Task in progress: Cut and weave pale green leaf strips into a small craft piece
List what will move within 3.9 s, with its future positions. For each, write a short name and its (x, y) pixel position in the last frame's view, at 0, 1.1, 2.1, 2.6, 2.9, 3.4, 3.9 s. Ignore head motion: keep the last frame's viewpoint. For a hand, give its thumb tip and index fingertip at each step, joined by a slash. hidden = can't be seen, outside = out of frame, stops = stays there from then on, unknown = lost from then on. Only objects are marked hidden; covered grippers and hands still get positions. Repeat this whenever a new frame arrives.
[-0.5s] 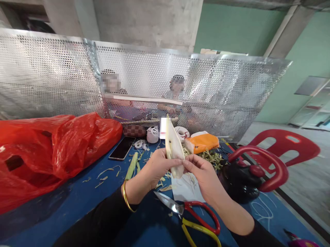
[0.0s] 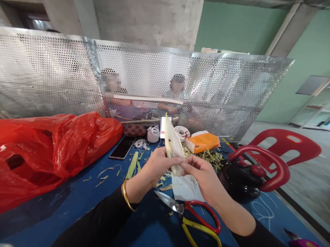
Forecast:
pale green leaf husk: (174, 145) (171, 141) (174, 163) (150, 168) (149, 167) (155, 167) (167, 182)
scissors with red and yellow handles: (187, 214) (187, 214) (187, 214) (193, 205) (196, 199) (202, 191) (203, 196)
left hand: (186, 161)/(184, 157) (182, 167)/(184, 161) (178, 166)/(171, 167) (167, 150)/(163, 152) (166, 147)/(163, 146) (169, 153)/(166, 156) (183, 170)/(179, 172)
right hand: (180, 163)/(184, 168) (180, 163)/(186, 166) (193, 158)/(193, 156) unknown

